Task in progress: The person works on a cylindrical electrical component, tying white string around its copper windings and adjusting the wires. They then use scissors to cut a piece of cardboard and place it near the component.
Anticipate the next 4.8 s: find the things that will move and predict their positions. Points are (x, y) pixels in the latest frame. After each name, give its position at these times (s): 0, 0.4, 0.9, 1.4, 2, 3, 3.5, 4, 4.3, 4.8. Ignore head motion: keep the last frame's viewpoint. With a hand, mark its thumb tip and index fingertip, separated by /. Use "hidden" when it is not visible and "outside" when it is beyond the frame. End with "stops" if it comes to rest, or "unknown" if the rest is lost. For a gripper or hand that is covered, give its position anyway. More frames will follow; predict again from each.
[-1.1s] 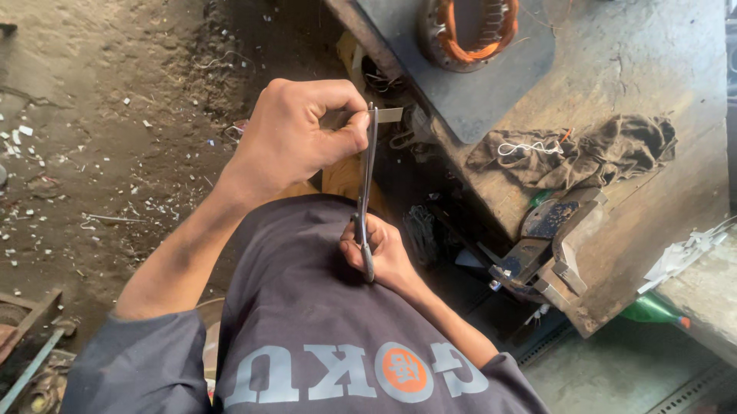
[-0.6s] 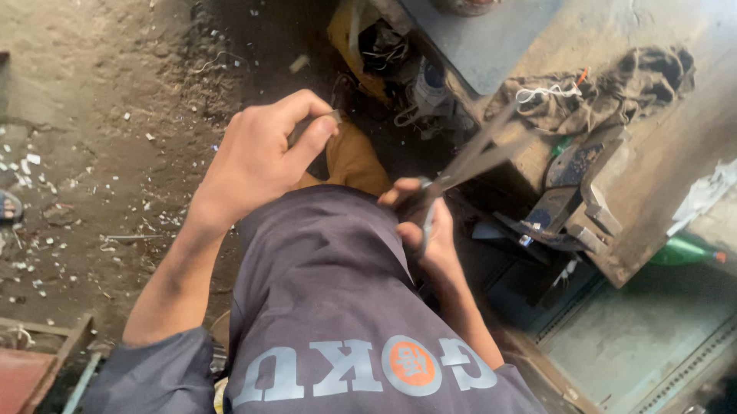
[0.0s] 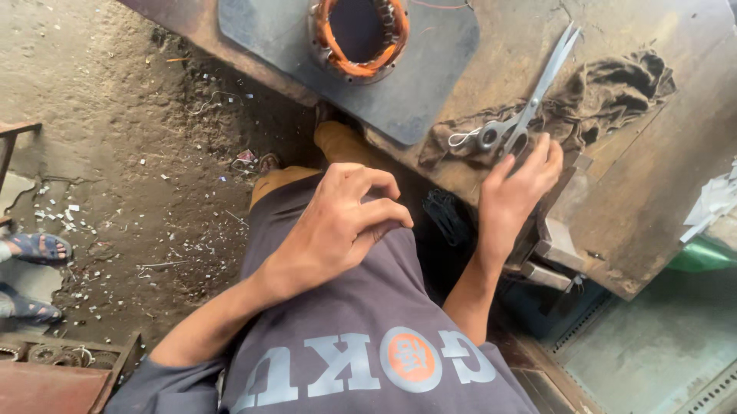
grey-handled metal scissors: (529, 109) (529, 109) (529, 109) (529, 109) (529, 109) (508, 162) (442, 141) (431, 130) (449, 119) (445, 113)
long dark glossy insulation strip: (341, 162) (384, 152) (427, 147) (471, 132) (472, 70) outside (565, 10) outside outside outside
left hand: (389, 226)/(400, 216) (348, 113)/(352, 87) (208, 99)/(202, 84) (330, 343)/(368, 321) (395, 131)/(416, 115) (503, 41)/outside (523, 47)/outside (510, 34)/outside (496, 57)/outside (465, 99)/(519, 39)
right hand: (506, 153)/(541, 128) (415, 170)/(401, 160) (431, 128)/(420, 120) (467, 146)/(481, 127) (489, 145)/(515, 142) (434, 212)/(421, 179) (360, 199)/(373, 167) (358, 181)/(369, 172) (363, 175)/(373, 163) (357, 169)/(367, 158)

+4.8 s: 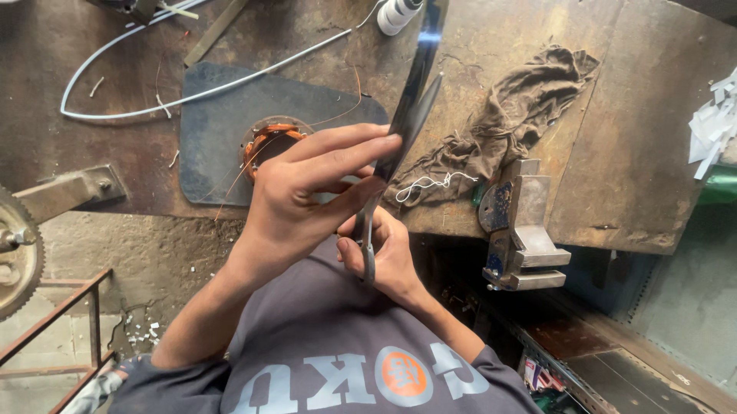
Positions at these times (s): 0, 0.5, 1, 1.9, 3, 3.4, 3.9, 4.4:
grey-handled metal scissors: (383, 184) (374, 187) (385, 187) (385, 172) (384, 178) (396, 174) (381, 166) (386, 176)
long dark glossy insulation strip: (416, 86) (422, 54) (431, 89) (461, 57) (446, 84) (442, 113) (428, 126) (404, 180)
left hand: (376, 188)/(390, 141) (396, 124)/(417, 65) (390, 159)/(415, 110) (424, 107)/(466, 48) (408, 137)/(453, 77) (405, 157)/(445, 105) (424, 121)/(464, 57) (420, 138)/(460, 88)
right hand: (338, 246)/(344, 232) (335, 240)/(341, 225) (335, 240)/(341, 223) (331, 244)/(342, 205) (341, 260)/(342, 201) (348, 260)/(347, 202) (324, 245)/(339, 207) (330, 259)/(341, 211)

